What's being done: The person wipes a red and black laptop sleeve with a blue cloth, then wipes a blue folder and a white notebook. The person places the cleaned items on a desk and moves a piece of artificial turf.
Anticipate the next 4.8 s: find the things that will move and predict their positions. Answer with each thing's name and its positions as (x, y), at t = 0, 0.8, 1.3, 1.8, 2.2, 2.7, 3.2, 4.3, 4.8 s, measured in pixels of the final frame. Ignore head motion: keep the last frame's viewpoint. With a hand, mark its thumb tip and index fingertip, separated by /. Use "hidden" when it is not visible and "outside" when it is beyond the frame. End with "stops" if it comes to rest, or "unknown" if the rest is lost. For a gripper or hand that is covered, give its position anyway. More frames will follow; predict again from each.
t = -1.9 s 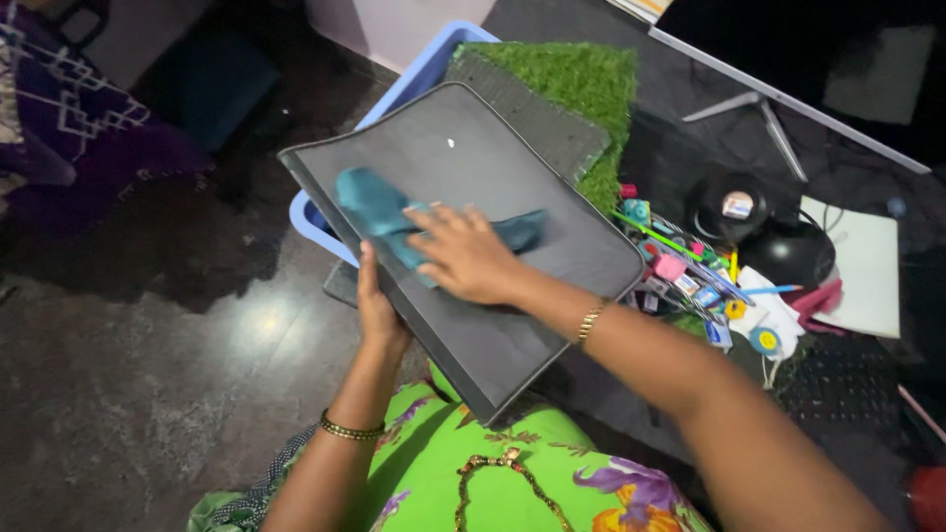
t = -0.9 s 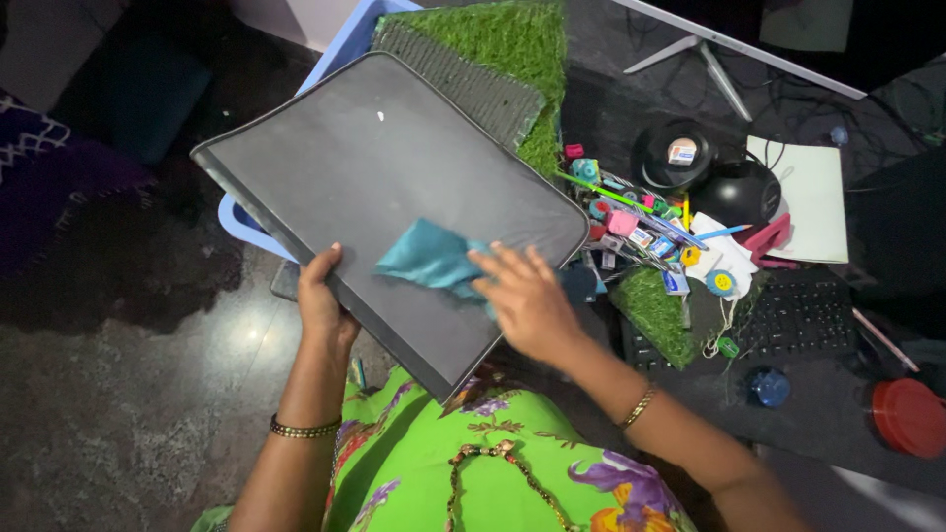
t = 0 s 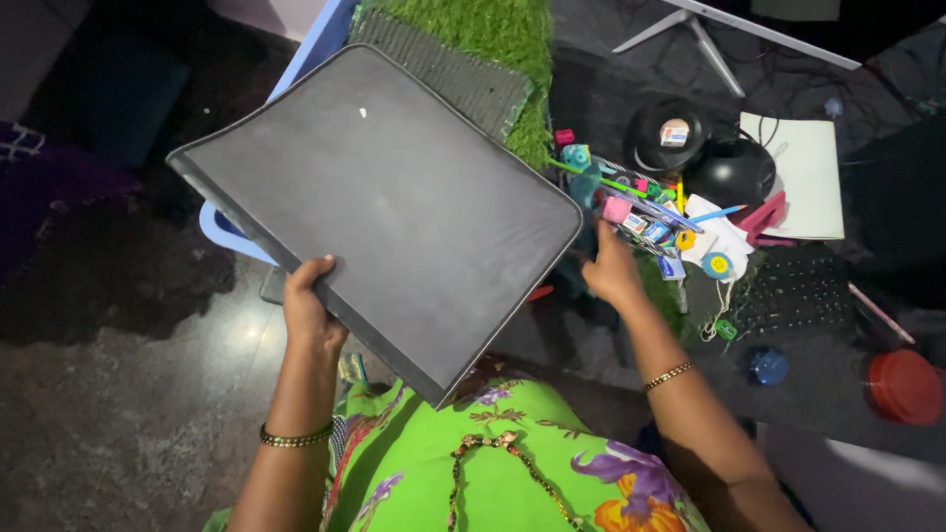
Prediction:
red and black laptop sleeve: (377, 217) (388, 136) (488, 121) (525, 108) (554, 109) (678, 210) (759, 280) (652, 272) (659, 272)
teal blue cloth: (582, 199) hidden hidden (556, 305) stops
left hand: (328, 261)/(323, 250) (387, 181)/(315, 107) (459, 109)/(430, 53) (429, 97)/(450, 118) (420, 80)/(455, 76) (538, 134)/(567, 127) (634, 234)/(641, 227) (566, 276)/(556, 268) (647, 265)/(606, 228)
right hand: (582, 252)/(600, 210) (479, 328)/(474, 278) (537, 278)/(546, 258) (594, 231)/(607, 217) (637, 241)/(663, 213) (829, 370)/(814, 338) (930, 432)/(903, 414) (831, 360)/(842, 335) outside

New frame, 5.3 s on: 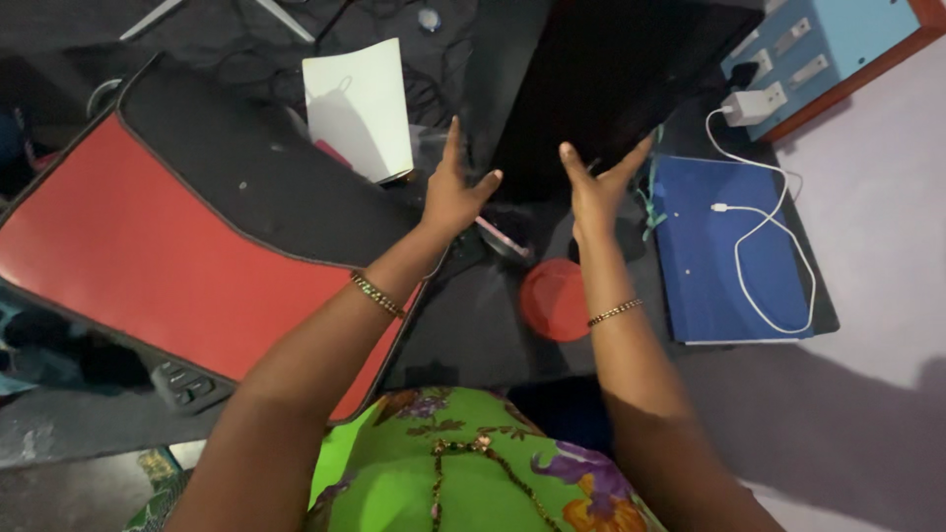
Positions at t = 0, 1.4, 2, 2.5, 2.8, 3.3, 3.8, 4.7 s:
red and black laptop sleeve: (214, 236) (214, 236) (249, 247) (235, 251) (223, 253) (213, 236) (222, 221) (229, 175)
left hand: (494, 178)/(449, 118) (461, 162)/(468, 130) (219, 292)/(90, 295) (205, 340)/(149, 331) (131, 321)/(136, 317) (125, 274)/(122, 265) (150, 263)/(135, 244) (163, 276)/(156, 229)
right hand: (560, 150)/(651, 126) (525, 181)/(584, 159) (441, 218)/(470, 155) (431, 218)/(444, 157) (397, 199)/(417, 150) (369, 172)/(393, 144) (375, 148)/(380, 143) (475, 220)/(469, 205)

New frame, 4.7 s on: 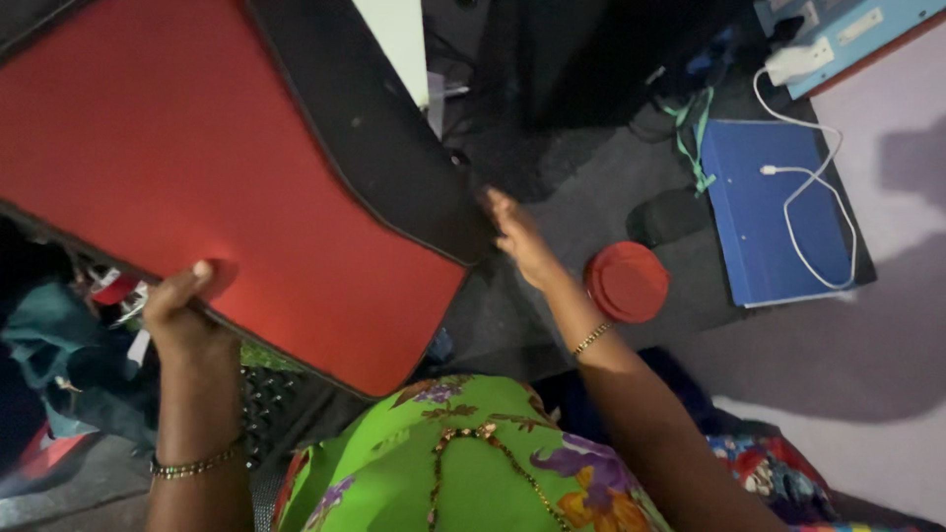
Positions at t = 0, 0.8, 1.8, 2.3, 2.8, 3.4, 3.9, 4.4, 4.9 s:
red and black laptop sleeve: (251, 170) (469, 224) (485, 253) (520, 258) (527, 257) (618, 278) (606, 252) (608, 242) (608, 242)
round red container: (627, 281) (641, 274) (607, 170) (476, 27) (496, 107) (496, 107) (496, 107) (496, 107) (438, 96)
left hand: (198, 273)/(186, 228) (395, 180)/(405, 181) (427, 207)/(440, 206) (463, 199)/(476, 203) (454, 201)/(465, 203) (545, 220)/(556, 220) (545, 216)/(532, 226) (476, 203)/(472, 186) (436, 173)/(430, 165)
right hand: (495, 200)/(487, 185) (622, 294)/(613, 278) (646, 140)/(642, 127) (555, 122)/(583, 77) (608, 255)/(615, 253) (684, 288)/(702, 285) (678, 258)/(696, 243) (524, 186)/(520, 153) (443, 137)/(441, 82)

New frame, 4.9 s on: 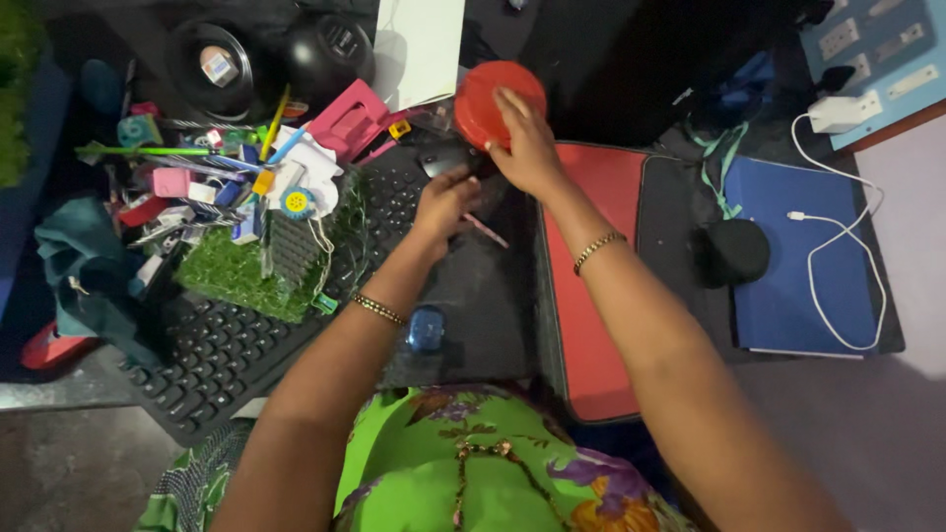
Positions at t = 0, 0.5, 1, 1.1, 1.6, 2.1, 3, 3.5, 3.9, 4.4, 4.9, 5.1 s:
red and black laptop sleeve: (628, 281) (628, 281) (628, 281) (628, 281) (628, 281) (628, 281) (631, 274) (610, 286) stops
round red container: (498, 105) (542, 204) (698, 445) (717, 448) (754, 487) hidden hidden hidden hidden hidden hidden hidden
small rounded black case: (732, 251) (732, 251) (732, 251) (732, 251) (732, 251) (732, 251) (732, 251) (732, 251) (732, 251) (772, 284) (774, 263) (701, 233)
left hand: (474, 179)/(468, 169) (525, 184)/(525, 159) (680, 413)/(714, 403) (702, 430)/(731, 425) (766, 428)/(779, 416) (702, 306)/(724, 289) (565, 274)/(551, 229) (554, 229)/(562, 201) (554, 230)/(552, 207) (549, 246)/(535, 219) (546, 253)/(520, 227) (550, 254)/(528, 218)
right hand: (489, 144)/(497, 88) (548, 231)/(547, 172) (730, 433)/(724, 418) (744, 436)/(743, 426) (778, 430)/(780, 413) (702, 347)/(726, 308) (659, 290)/(718, 266) (641, 345)/(703, 329) (683, 325)/(734, 317) (684, 302)/(738, 292) (738, 277)/(789, 251) (671, 250)/(717, 216)

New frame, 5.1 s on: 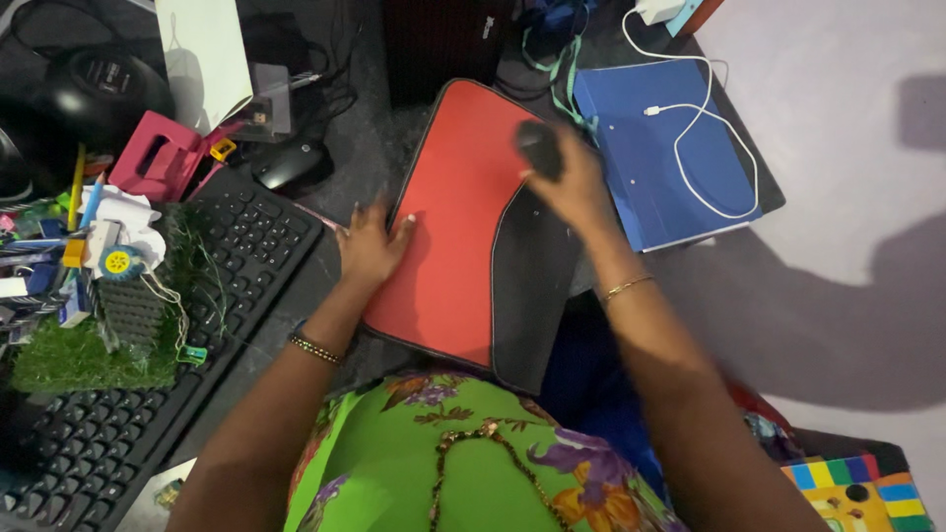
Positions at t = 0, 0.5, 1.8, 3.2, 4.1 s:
red and black laptop sleeve: (480, 232) (488, 226) (512, 193) (485, 166) (489, 164)
blue folder: (668, 152) (668, 152) (668, 152) (676, 135) (698, 121)
small rounded black case: (538, 149) (306, 172) (151, 140) stops
left hand: (413, 219)/(383, 191) (324, 167)/(274, 158) (390, 193)/(383, 164) (382, 158)/(339, 107) (390, 154)/(369, 110)
right hand: (525, 175)/(553, 127) (439, 222)/(444, 155) (613, 203)/(628, 210) (679, 218)/(688, 219) (706, 184)/(715, 180)

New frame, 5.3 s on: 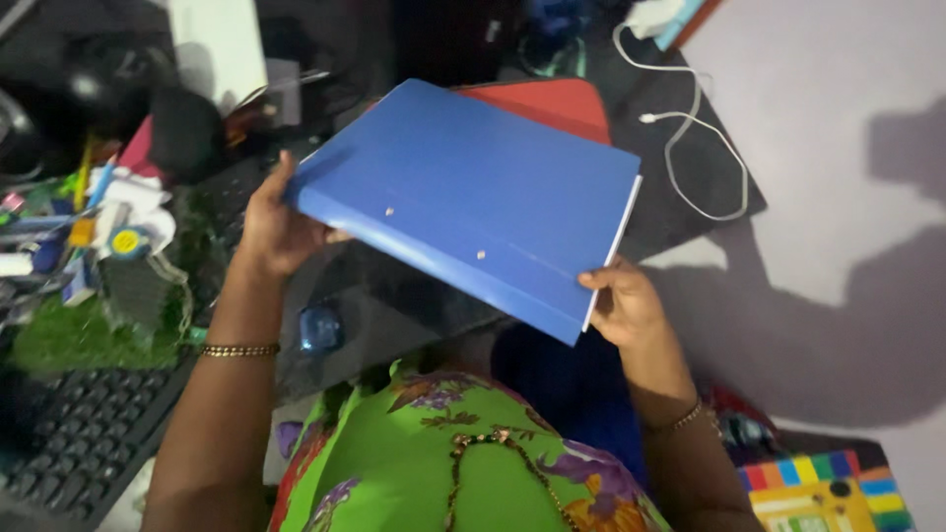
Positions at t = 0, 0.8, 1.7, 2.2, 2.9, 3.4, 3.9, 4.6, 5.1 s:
teal blue cloth: hidden outside outside outside (51, 311) (116, 268) (152, 310) (176, 264) outside
blue folder: (470, 204) (153, 346) (174, 340) (176, 337) (158, 324) (152, 332) (149, 334) (153, 328) (156, 333)
left hand: (277, 154)/(341, 164) outside (60, 455)/(52, 427) (29, 437)/outside outside outside outside outside outside
right hand: (585, 274)/(569, 264) (319, 318)/(298, 293) outside outside (63, 390)/(1, 343) (112, 327)/(67, 276) (164, 370)/(120, 325) (157, 323)/(136, 262) outside

